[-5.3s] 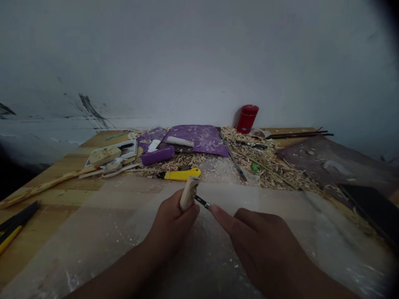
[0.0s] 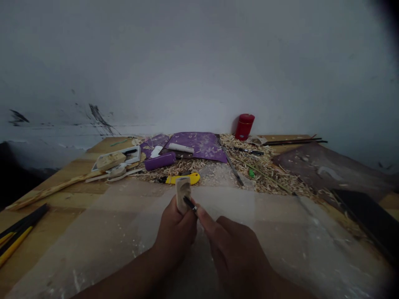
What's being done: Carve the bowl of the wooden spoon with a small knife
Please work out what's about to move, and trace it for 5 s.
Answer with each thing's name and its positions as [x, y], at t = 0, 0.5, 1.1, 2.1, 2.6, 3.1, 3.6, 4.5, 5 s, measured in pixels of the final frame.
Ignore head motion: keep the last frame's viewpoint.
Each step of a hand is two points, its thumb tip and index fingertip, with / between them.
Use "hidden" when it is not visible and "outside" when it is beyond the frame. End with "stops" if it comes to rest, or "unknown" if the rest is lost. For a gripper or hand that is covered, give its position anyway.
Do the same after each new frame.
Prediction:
wooden spoon: [185, 196] [186, 196] [183, 200] [179, 181] [173, 184] [163, 186] [182, 200] [197, 203] [175, 200]
small wooden-handled carving knife: [195, 210] [200, 211] [196, 215] [230, 189] [233, 222] [199, 204] [220, 183] [223, 201] [205, 219]
right hand: [213, 238]/[198, 211] [217, 236]/[201, 211] [218, 241]/[201, 215] [224, 201]/[221, 192] [236, 231]/[233, 240] [199, 194]/[195, 191] [212, 195]/[210, 191] [212, 218]/[216, 217] [212, 235]/[200, 215]

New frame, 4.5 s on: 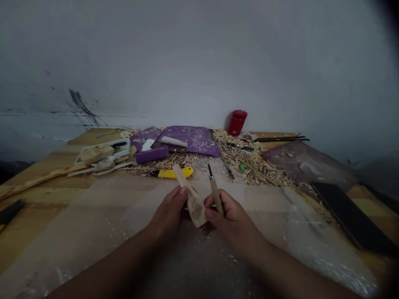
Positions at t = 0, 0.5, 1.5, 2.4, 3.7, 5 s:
wooden spoon: [190, 195] [168, 193] [173, 195] [177, 197] [178, 197] [171, 197]
small wooden-handled carving knife: [216, 193] [198, 210] [194, 216] [194, 217] [194, 218] [203, 201]
left hand: [187, 188]/[195, 198] [168, 179]/[179, 186] [178, 182]/[177, 192] [183, 184]/[182, 197] [185, 185]/[184, 196] [178, 185]/[184, 193]
right hand: [205, 208]/[209, 208] [205, 225]/[193, 207] [218, 231]/[201, 213] [218, 228]/[200, 216] [216, 230]/[200, 216] [216, 209]/[207, 199]

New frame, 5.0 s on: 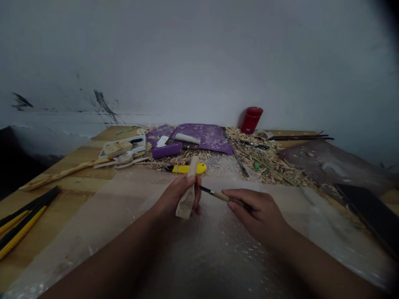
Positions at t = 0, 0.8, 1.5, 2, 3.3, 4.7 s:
wooden spoon: [189, 189] [183, 173] [213, 184] [198, 182] [194, 185] [197, 184]
small wooden-handled carving knife: [219, 195] [214, 190] [248, 175] [230, 191] [206, 197] [210, 197]
left hand: [196, 178]/[201, 187] [197, 178]/[193, 183] [206, 196]/[204, 179] [209, 194]/[203, 195] [212, 192]/[204, 196] [215, 197]/[207, 198]
right hand: [232, 203]/[223, 194] [226, 199]/[217, 192] [236, 182]/[234, 192] [226, 203]/[219, 192] [227, 221]/[208, 200] [234, 219]/[213, 199]

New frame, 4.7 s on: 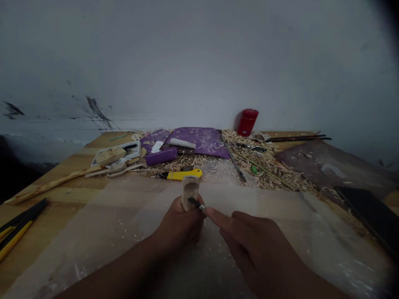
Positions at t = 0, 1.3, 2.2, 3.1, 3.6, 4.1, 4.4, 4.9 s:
left hand: [208, 208]/[201, 208] [207, 209]/[200, 208] [205, 203]/[199, 209] [210, 201]/[199, 207] [204, 205]/[198, 204] [203, 200]/[193, 204] [208, 201]/[201, 211] [207, 205]/[198, 208]
right hand: [229, 234]/[206, 211] [230, 231]/[208, 211] [221, 235]/[204, 212] [216, 219]/[203, 204] [227, 233]/[207, 210] [218, 241]/[202, 218] [217, 228]/[201, 207] [229, 237]/[207, 214]

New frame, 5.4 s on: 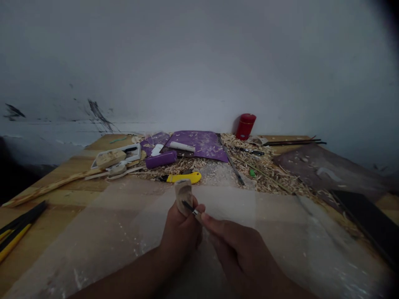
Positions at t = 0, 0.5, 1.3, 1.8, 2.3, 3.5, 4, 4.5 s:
small wooden-handled carving knife: [198, 215] [206, 209] [198, 216] [196, 213] [202, 211] [196, 211] [202, 210] [201, 210]
right hand: [218, 243]/[202, 219] [223, 229]/[206, 209] [220, 242]/[204, 218] [215, 241]/[202, 216] [223, 237]/[204, 211] [215, 238]/[202, 215] [223, 238]/[204, 214] [225, 239]/[208, 213]

